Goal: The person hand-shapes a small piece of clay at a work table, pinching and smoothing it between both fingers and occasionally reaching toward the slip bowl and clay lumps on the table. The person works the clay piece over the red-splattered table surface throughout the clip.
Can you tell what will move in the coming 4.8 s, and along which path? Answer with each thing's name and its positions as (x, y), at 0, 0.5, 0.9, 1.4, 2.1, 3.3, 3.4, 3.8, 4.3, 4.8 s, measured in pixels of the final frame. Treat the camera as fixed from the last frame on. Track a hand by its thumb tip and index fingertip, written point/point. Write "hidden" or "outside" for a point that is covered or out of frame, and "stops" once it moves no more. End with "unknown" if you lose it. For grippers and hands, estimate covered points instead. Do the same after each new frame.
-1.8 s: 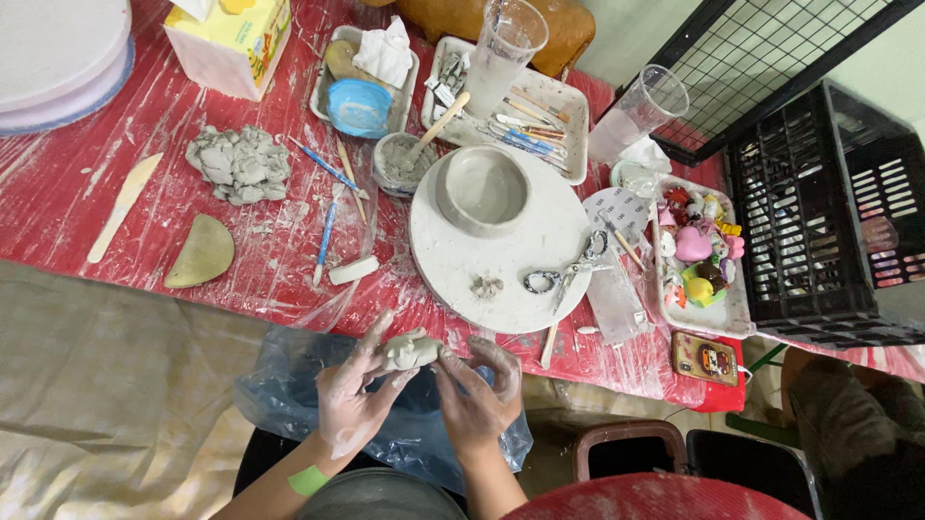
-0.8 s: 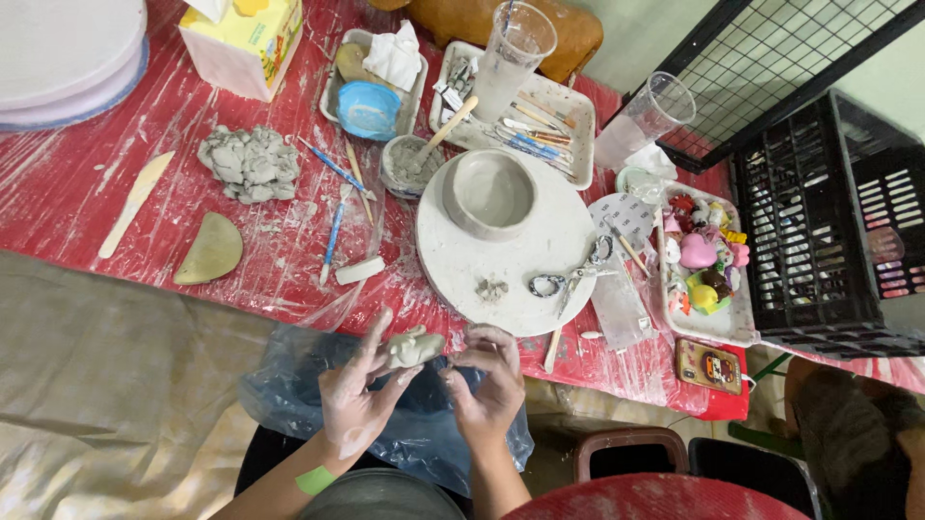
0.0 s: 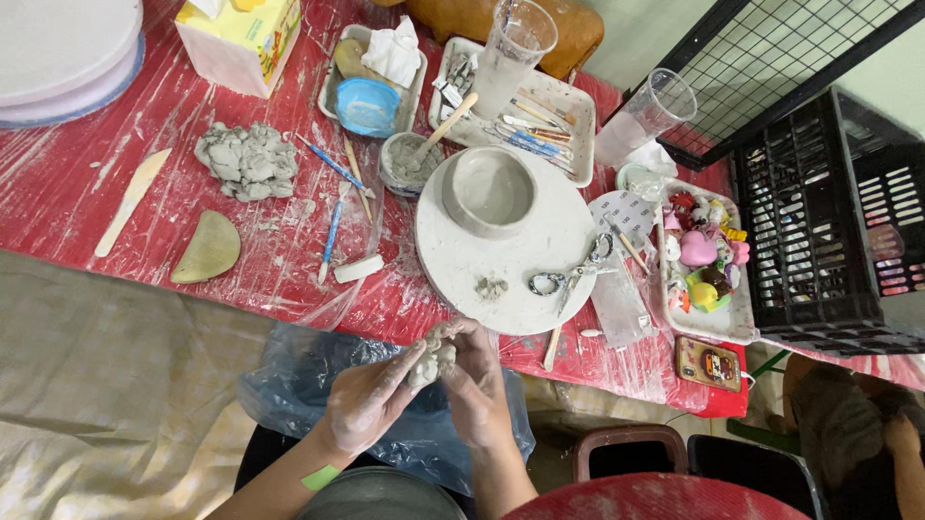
small gray clay figurine: (431, 361) (431, 360) (437, 367) (432, 359) (396, 334) stops
tiny gray clay bit: (499, 287) (499, 287) (499, 287) (499, 287) hidden (527, 303) (518, 294) stops
left hand: (423, 374)/(416, 340) (419, 372)/(415, 342) (426, 374)/(424, 356) (425, 374)/(415, 339) (403, 362)/(384, 287) (389, 353)/(387, 305) stops
right hand: (444, 368)/(446, 328) (440, 378)/(458, 328) (473, 347)/(466, 332) (482, 343)/(475, 321) (495, 298)/(496, 288) (533, 302)/(533, 290) (529, 300)/(533, 278) (520, 288)/(528, 281) (536, 309)/(538, 291) (513, 296)/(513, 272)

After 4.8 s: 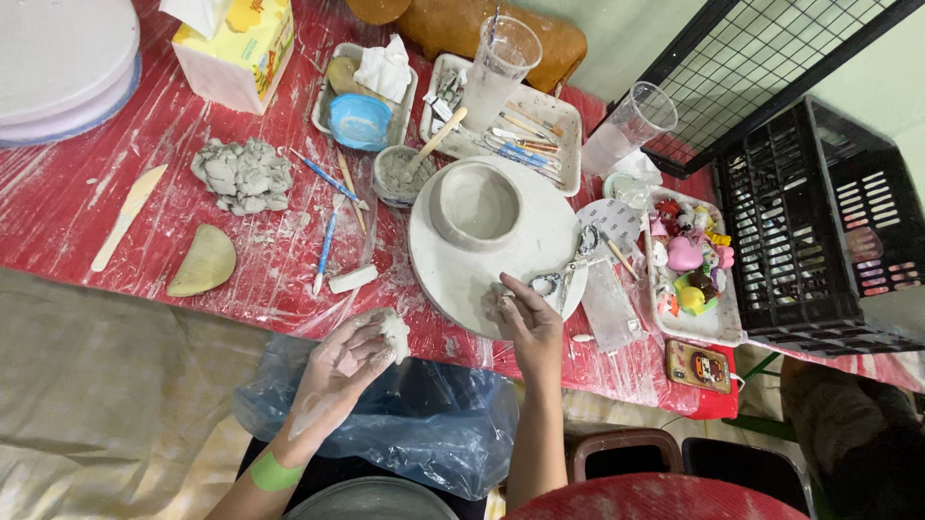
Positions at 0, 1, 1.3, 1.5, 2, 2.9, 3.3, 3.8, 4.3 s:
small gray clay figurine: (393, 335) (396, 342) (390, 341) (391, 341) (391, 337) (393, 330) (391, 328) (398, 332) (415, 345)
tiny gray clay bit: hidden hidden hidden hidden hidden (496, 306) (479, 302) (469, 319) (444, 340)
tiny gray clay bit: (504, 296) (501, 292) (501, 292) (495, 294) (499, 277) stops
left hand: (390, 361)/(385, 317) (389, 367)/(384, 319) (385, 367)/(381, 320) (386, 366)/(381, 320) (386, 361)/(380, 314) (389, 355)/(383, 307) (387, 352)/(381, 306) (395, 356)/(387, 309) (411, 368)/(404, 321)
right hand: (506, 301)/(506, 278) (524, 284)/(533, 271) (527, 292)/(527, 283) (497, 310)/(501, 298) (507, 302)/(508, 289) (501, 297)/(500, 293) (498, 304)/(494, 285) (483, 326)/(475, 313) (454, 346)/(453, 329)

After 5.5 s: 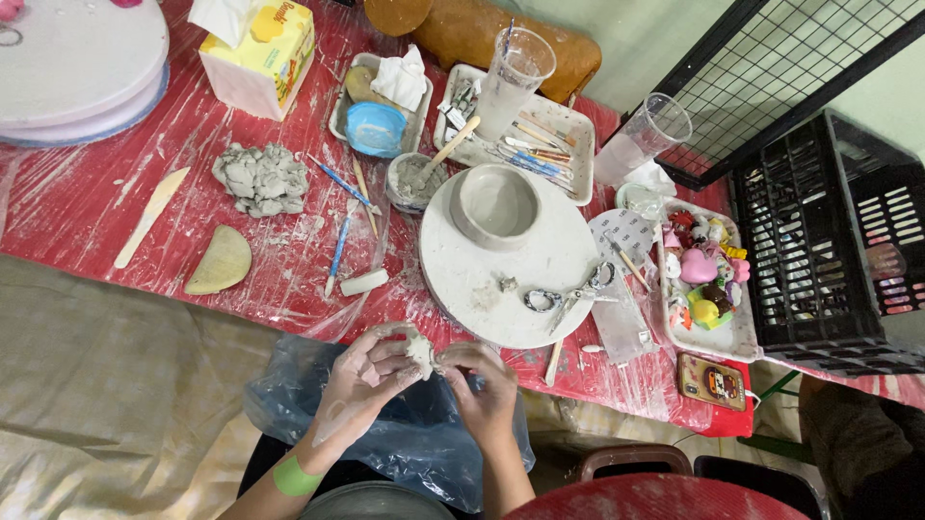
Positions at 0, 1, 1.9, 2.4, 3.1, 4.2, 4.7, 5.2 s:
small gray clay figurine: (419, 354) (419, 357) (415, 351) (417, 351) (418, 354) (412, 373) (408, 367) (413, 364)
left hand: (414, 377)/(408, 331) (413, 371)/(416, 336) (408, 373)/(407, 324) (408, 375)/(406, 326) (413, 379)/(412, 331) (421, 392)/(414, 339) (417, 388)/(414, 349) (420, 385)/(420, 346)
right hand: (442, 367)/(446, 358) (451, 378)/(450, 372) (522, 294)/(523, 287) (511, 283)/(517, 261) (440, 364)/(445, 317) (425, 390)/(437, 360) (418, 393)/(430, 373) (433, 385)/(441, 374)

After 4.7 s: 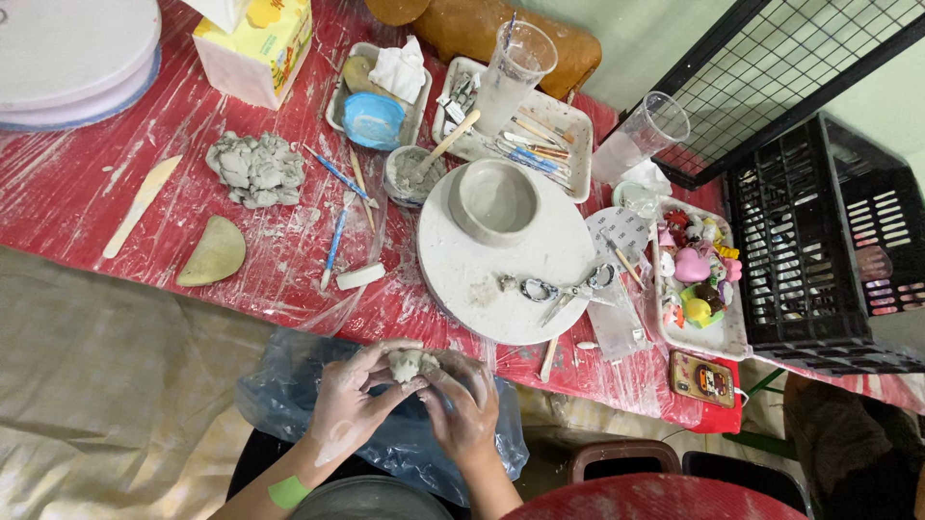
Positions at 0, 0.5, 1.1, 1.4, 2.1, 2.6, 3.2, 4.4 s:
small gray clay figurine: (409, 364) (414, 360) (418, 365) (417, 368) (425, 357) (427, 363) stops
left hand: (417, 384)/(415, 346) (421, 382)/(421, 342) (423, 384)/(425, 344) (422, 384)/(424, 347) (415, 377)/(420, 334) (417, 384)/(427, 346) (424, 390)/(433, 350) (423, 391)/(426, 348)
right hand: (418, 389)/(431, 369) (434, 381)/(442, 371) (434, 381)/(452, 361) (435, 381)/(445, 383) (436, 379)/(442, 349) (438, 386)/(445, 358) (444, 376)/(445, 357) (446, 370)/(446, 354)

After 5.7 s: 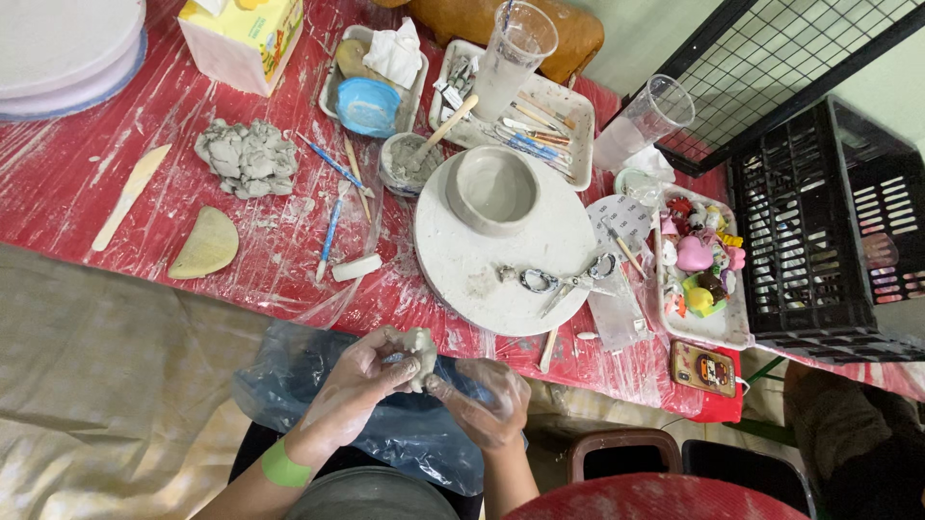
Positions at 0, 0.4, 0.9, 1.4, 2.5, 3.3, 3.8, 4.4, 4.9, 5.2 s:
left hand: (411, 364)/(414, 348) (410, 363)/(412, 352) (413, 366)/(419, 348) (425, 381)/(428, 345) (424, 376)/(422, 336) (411, 355)/(409, 329) (424, 388)/(428, 351) (427, 385)/(426, 351) (425, 381)/(424, 349) (421, 379)/(414, 335)
right hand: (430, 387)/(437, 386) (432, 383)/(430, 383) (430, 391)/(449, 394) (440, 380)/(449, 336) (469, 352)/(461, 346) (505, 275)/(503, 263) (448, 383)/(460, 344) (447, 383)/(453, 357) (446, 375)/(453, 362) (439, 376)/(444, 362)

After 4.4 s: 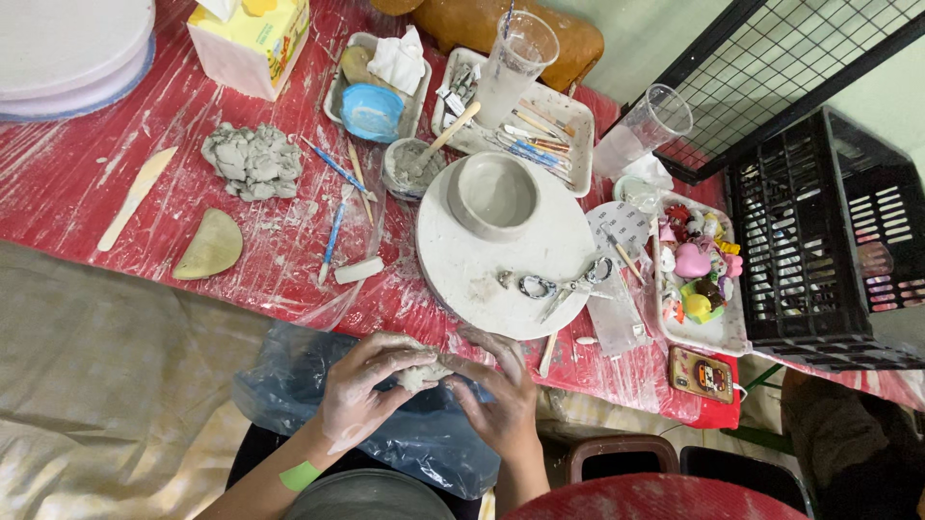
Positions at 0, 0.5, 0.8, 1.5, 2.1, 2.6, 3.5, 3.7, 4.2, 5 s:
small gray clay figurine: (422, 373) (421, 371) (420, 370) (420, 368) (416, 364) (420, 367) (432, 367) (429, 360) (423, 354) (433, 357)
left hand: (427, 387)/(428, 354) (426, 383)/(425, 352) (422, 381)/(415, 338) (417, 383)/(399, 316) (423, 380)/(401, 330) (430, 384)/(407, 332) (424, 380)/(418, 348) (419, 375)/(410, 341) (418, 368)/(406, 333) (421, 373)/(410, 342)
right hand: (447, 385)/(453, 360) (446, 377)/(454, 365) (439, 379)/(444, 365) (448, 391)/(439, 380) (438, 391)/(450, 366) (438, 384)/(458, 346) (445, 367)/(449, 341) (470, 362)/(455, 335) (465, 366)/(463, 332) (441, 366)/(463, 326)

